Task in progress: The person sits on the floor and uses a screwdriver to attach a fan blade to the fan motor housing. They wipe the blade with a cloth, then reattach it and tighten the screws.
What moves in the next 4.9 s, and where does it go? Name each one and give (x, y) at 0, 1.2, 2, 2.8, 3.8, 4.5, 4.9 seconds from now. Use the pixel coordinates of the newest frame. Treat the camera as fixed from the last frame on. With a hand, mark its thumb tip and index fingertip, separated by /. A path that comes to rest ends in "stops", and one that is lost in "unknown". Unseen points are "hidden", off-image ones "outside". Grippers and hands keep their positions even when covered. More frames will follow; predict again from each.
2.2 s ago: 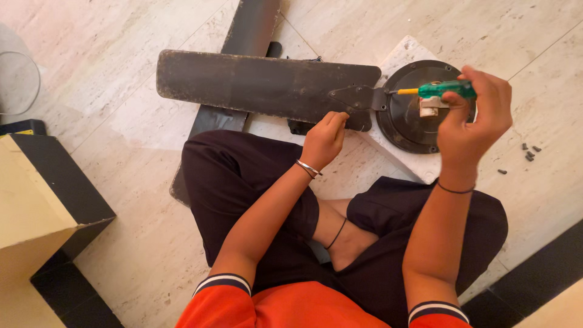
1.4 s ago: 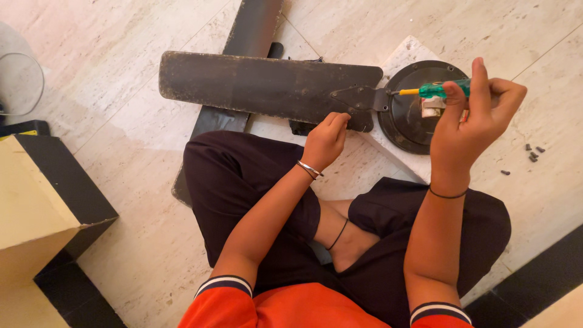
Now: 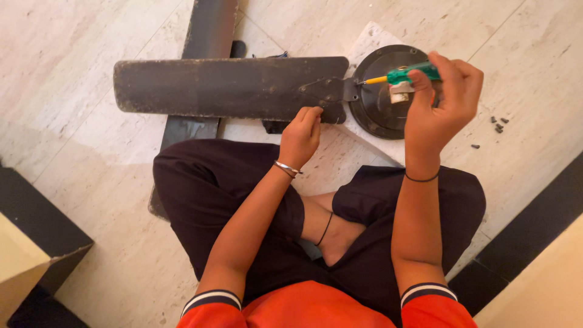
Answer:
right hand: (414, 69)/(431, 54) (429, 69)/(425, 57) (428, 56)/(440, 49) (443, 63)/(435, 41) (440, 61)/(445, 47) (419, 76)/(447, 49) (417, 71)/(440, 48)

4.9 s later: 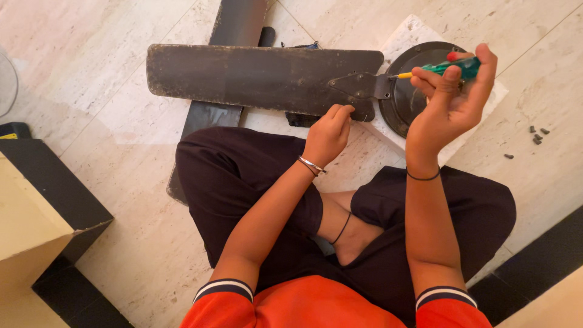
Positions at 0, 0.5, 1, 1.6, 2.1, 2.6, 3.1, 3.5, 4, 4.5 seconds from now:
green-handled screwdriver: (434, 70) (445, 64) (443, 69) (446, 66) (419, 78) (424, 72) (438, 70) (447, 69) stops
right hand: (454, 70)/(482, 46) (482, 52)/(498, 34) (475, 62)/(486, 51) (480, 54)/(494, 45) (425, 70)/(455, 50) (436, 63)/(454, 41) (464, 62)/(474, 47) (488, 62)/(493, 53) (483, 62)/(485, 60) (493, 65)/(483, 53)

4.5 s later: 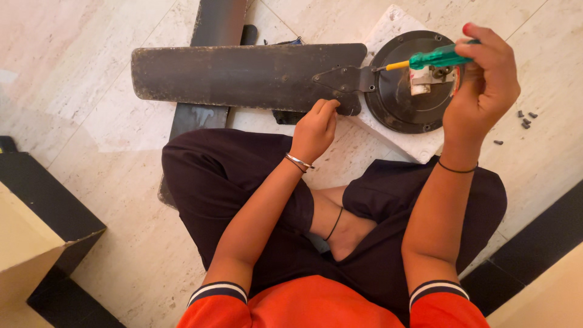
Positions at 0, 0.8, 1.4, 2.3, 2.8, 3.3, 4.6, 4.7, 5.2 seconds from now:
green-handled screwdriver: (424, 59) (438, 51) (409, 61) (411, 64) (408, 68) (414, 71) (413, 58) (422, 57) (425, 66)
right hand: (473, 56)/(462, 44) (463, 48)/(492, 20) (411, 52)/(419, 53) (414, 61)/(425, 47) (406, 65)/(432, 47) (433, 77)/(435, 46) (445, 62)/(455, 32) (445, 58)/(466, 35) (449, 59)/(474, 37)

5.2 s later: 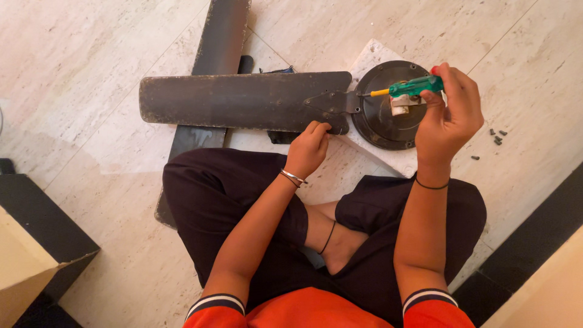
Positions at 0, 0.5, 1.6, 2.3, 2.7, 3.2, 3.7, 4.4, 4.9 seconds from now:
green-handled screwdriver: (401, 89) (398, 87) (379, 91) (387, 89) (402, 96) hidden hidden hidden hidden
left hand: (328, 134)/(328, 128) (329, 134)/(329, 128) (330, 132)/(330, 125) (367, 113)/(366, 82) (389, 103)/(421, 73) (399, 90)/(409, 68) (415, 54)/(393, 57) (417, 107)/(416, 100) (395, 91)/(400, 71)
right hand: (422, 83)/(440, 65) (428, 82)/(434, 64) (397, 94)/(391, 77) (413, 94)/(400, 76) (415, 99)/(410, 83) (445, 100)/(455, 96) (436, 113)/(439, 110) (390, 99)/(403, 88) (392, 103)/(400, 88)

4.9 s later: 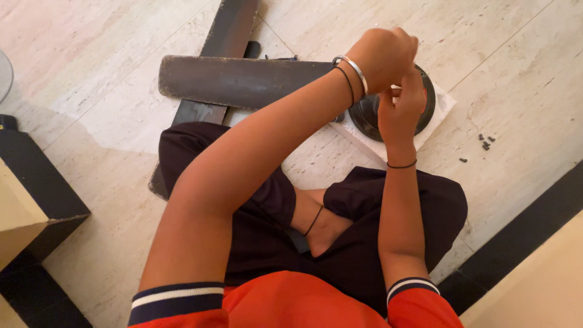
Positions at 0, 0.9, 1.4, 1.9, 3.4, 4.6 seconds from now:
left hand: (387, 75)/(393, 56) (401, 69)/(404, 64) (400, 68)/(401, 66) (404, 71)/(403, 68) (423, 81)/(423, 72) (410, 83)/(407, 82)
right hand: (382, 82)/(391, 67) (380, 78)/(378, 76) (379, 77)/(380, 81) (376, 75)/(378, 74) (381, 83)/(402, 67) (374, 85)/(392, 71)

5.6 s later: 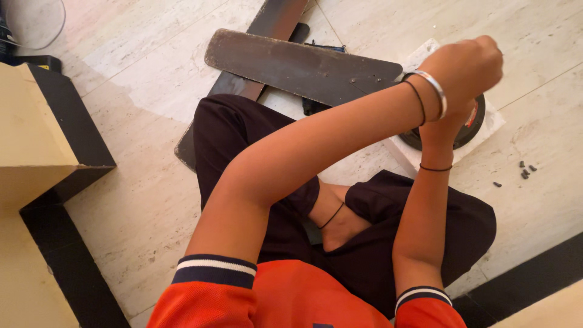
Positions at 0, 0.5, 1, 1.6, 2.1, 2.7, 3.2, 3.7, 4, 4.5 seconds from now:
green-handled screwdriver: hidden hidden hidden hidden hidden hidden (478, 80) (534, 99) (533, 97) (525, 97)
left hand: (461, 91)/(468, 80) (468, 86)/(467, 87) (476, 84)/(486, 74) (468, 86)/(477, 77) (487, 82)/(473, 65) (460, 84)/(459, 84) (449, 71)/(443, 56) (396, 94)/(401, 92) (395, 97)/(399, 92) (405, 93)/(403, 89)
right hand: (424, 89)/(444, 78) (422, 89)/(440, 79) (421, 87)/(437, 79) (421, 87)/(434, 80) (419, 87)/(432, 81) (420, 84)/(430, 78) (452, 82)/(461, 74) (502, 90)/(522, 81) (499, 89)/(520, 81) (493, 90)/(514, 81)

